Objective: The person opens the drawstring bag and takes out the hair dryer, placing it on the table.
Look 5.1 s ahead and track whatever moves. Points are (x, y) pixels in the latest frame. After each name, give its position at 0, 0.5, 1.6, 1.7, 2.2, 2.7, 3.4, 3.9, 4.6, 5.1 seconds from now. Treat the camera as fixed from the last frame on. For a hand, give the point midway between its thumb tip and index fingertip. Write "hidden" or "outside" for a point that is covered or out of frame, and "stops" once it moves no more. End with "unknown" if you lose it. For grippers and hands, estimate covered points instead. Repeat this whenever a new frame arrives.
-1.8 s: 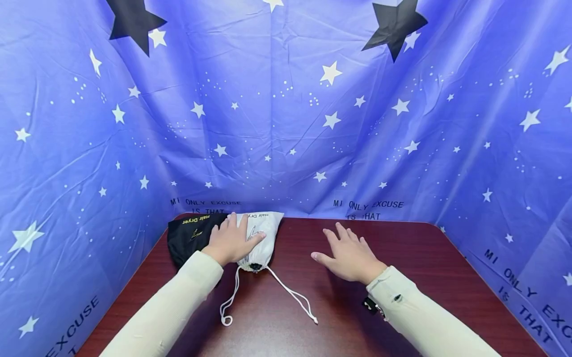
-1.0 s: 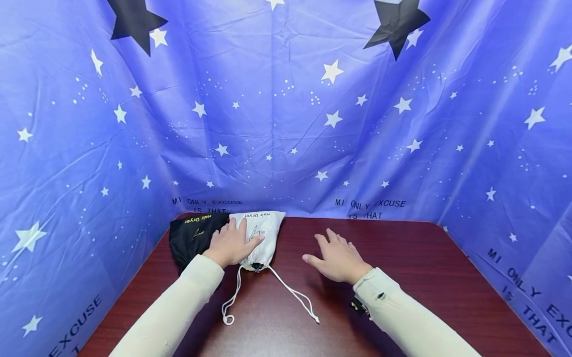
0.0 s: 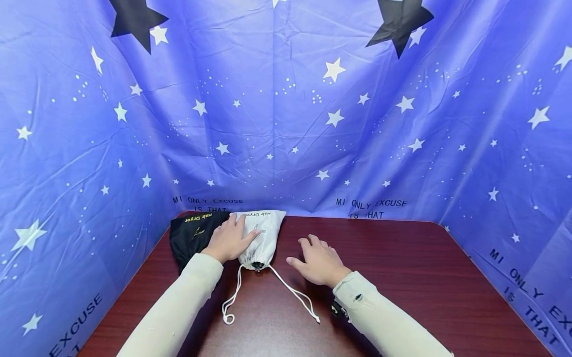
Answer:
right hand: (301, 251) (291, 253) (278, 251) (278, 251) (274, 250) (270, 249) (267, 249) (268, 250) (272, 252) (275, 255)

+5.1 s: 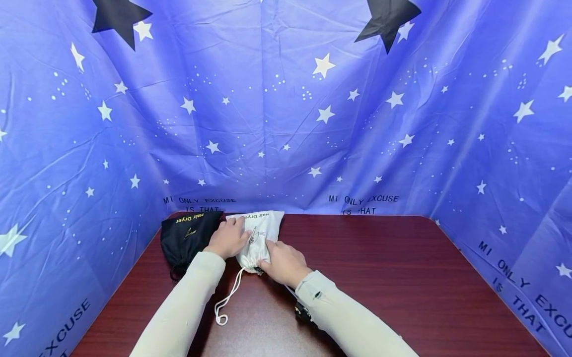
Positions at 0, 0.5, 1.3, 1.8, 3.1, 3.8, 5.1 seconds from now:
white drawstring bag: (256, 241) (259, 243) (264, 245) (267, 247) (274, 251) (277, 254) (284, 258)
left hand: (254, 224) (257, 227) (260, 231) (263, 232) (271, 239) (275, 242) (281, 246)
right hand: (268, 253) (272, 256) (276, 260) (280, 262) (289, 267) (293, 270) (301, 281)

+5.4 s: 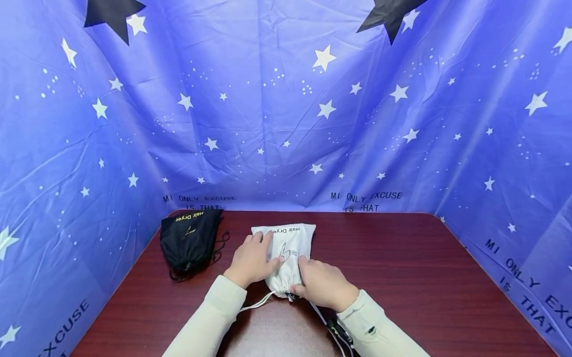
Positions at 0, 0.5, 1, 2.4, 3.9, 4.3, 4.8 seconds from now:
left hand: (283, 245) (288, 247) (291, 250) (285, 258) (287, 303) (290, 302) (293, 298)
right hand: (304, 283) (306, 285) (308, 289) (315, 296) (318, 310) (318, 306) (322, 301)

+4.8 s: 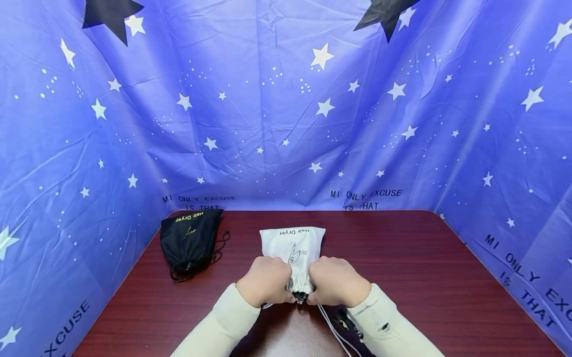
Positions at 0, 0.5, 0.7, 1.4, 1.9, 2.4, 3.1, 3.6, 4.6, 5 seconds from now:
left hand: (294, 296) (293, 289) (293, 288) (292, 285) (292, 280) (291, 275) (292, 269) (292, 266) stops
right hand: (323, 298) (327, 292) (325, 291) (329, 286) (330, 283) (331, 277) (331, 269) (327, 260) stops

